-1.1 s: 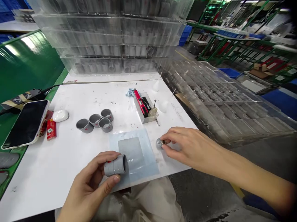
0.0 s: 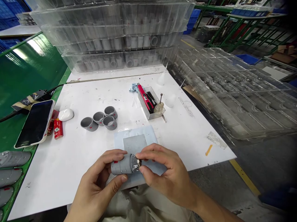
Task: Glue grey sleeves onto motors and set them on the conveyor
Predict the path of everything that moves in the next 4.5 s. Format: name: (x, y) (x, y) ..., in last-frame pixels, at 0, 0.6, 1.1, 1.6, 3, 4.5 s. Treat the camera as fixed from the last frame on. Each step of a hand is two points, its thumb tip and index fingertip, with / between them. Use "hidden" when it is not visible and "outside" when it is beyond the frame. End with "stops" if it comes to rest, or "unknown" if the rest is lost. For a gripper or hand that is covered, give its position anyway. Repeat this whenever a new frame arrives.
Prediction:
grey sleeve with red mark: (122, 165) (121, 166) (121, 167) (121, 167) (124, 156) (125, 155)
small round grey motor: (135, 163) (135, 165) (135, 165) (134, 165) (126, 157) (126, 156)
thin metal rod with dark knob: (161, 100) (161, 100) (161, 100) (161, 100) (164, 99) (129, 149)
left hand: (124, 173)/(122, 159) (125, 173)/(121, 162) (126, 174)/(122, 162) (126, 174)/(122, 162) (128, 160)/(122, 148) (128, 161)/(123, 148)
right hand: (142, 166)/(135, 158) (142, 168)/(134, 160) (143, 169)/(135, 161) (140, 169)/(133, 160) (164, 95)/(164, 98) (134, 149)/(126, 148)

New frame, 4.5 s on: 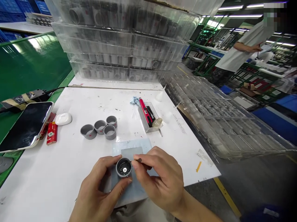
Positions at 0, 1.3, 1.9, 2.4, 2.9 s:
grey sleeve with red mark: (123, 168) (125, 183) (128, 184) (129, 184) (127, 181)
thin metal rod with dark knob: (135, 162) (157, 174) (141, 173) (142, 174) (184, 123)
left hand: (126, 175)/(121, 160) (126, 183)/(130, 169) (125, 186)/(134, 170) (126, 185)/(135, 169) (126, 184)/(131, 167)
right hand: (136, 162)/(132, 160) (160, 171)/(161, 168) (142, 170)/(140, 174) (141, 172)/(140, 175) (197, 119)/(195, 122)

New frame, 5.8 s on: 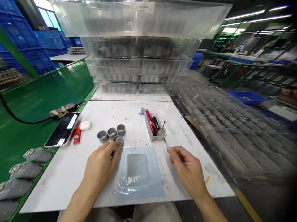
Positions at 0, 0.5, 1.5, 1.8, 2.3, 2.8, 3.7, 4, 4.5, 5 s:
grey sleeve with red mark: (118, 142) (123, 171) (128, 181) stops
white glue bottle: (171, 128) (178, 125) (174, 180) (169, 177) (170, 178) (169, 177) (176, 172) (174, 173) (169, 171) (166, 171)
left hand: (119, 148)/(120, 146) (119, 170)/(117, 161) (126, 188)/(128, 175) (125, 188)/(128, 175) (124, 189)/(128, 175) (124, 190)/(127, 176) (124, 188)/(125, 169) (123, 188)/(123, 180) (126, 184)/(124, 178) (124, 185)/(124, 177)
right hand: (170, 147)/(170, 156) (174, 127)/(175, 122) (172, 182)/(160, 177) (167, 179)/(156, 175) (171, 180)/(158, 176) (167, 180)/(157, 176) (187, 175)/(167, 175) (181, 172)/(163, 174) (173, 170)/(158, 170) (170, 170)/(156, 171)

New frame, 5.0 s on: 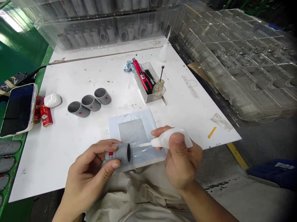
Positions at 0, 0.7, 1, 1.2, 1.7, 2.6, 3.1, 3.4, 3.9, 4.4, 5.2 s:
white glue bottle: (172, 139) (171, 141) (179, 139) (181, 139) (171, 136) (170, 135) (170, 137) (171, 139) (178, 140) (167, 140) (165, 138)
left hand: (117, 158)/(115, 150) (119, 159)/(116, 147) (119, 159)/(115, 146) (120, 160)/(114, 146) (117, 158)/(115, 155) (115, 161)/(115, 159) (115, 161)/(115, 157) (116, 160)/(115, 155) (115, 157)/(115, 151) (113, 159)/(115, 155) (113, 159)/(115, 154)
right hand: (175, 132)/(155, 137) (174, 134)/(154, 142) (186, 129)/(161, 136) (189, 132)/(163, 137) (178, 130)/(156, 134) (174, 127)/(153, 133) (173, 129)/(155, 136) (175, 131)/(156, 140) (188, 129)/(162, 139) (167, 133)/(149, 142) (166, 130)/(148, 139)

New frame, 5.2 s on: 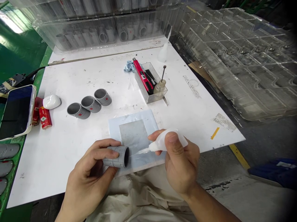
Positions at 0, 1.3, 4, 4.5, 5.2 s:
grey sleeve with red mark: (116, 157) (116, 154) hidden hidden (113, 151)
white glue bottle: (168, 141) (178, 136) (177, 83) stops
left hand: (114, 161)/(116, 157) (118, 160)/(117, 145) unknown
right hand: (169, 132)/(151, 141) (189, 126)/(161, 136) (282, 105)/(287, 112) (252, 79)/(259, 75) (186, 125)/(182, 118)

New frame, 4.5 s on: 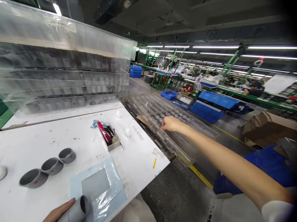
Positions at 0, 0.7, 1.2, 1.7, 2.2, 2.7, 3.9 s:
grey sleeve with red mark: hidden (71, 216) (74, 213) (73, 212) (76, 210) (75, 209) (73, 209)
small round grey motor: hidden (130, 163) (129, 162) (129, 161) (95, 196) (90, 198) (88, 199)
right hand: (160, 126)/(162, 124) (133, 162)/(132, 157) (132, 162)/(126, 162) (131, 159)/(131, 159) (100, 197)/(95, 189) (98, 199)/(90, 195) (97, 200)/(89, 196)

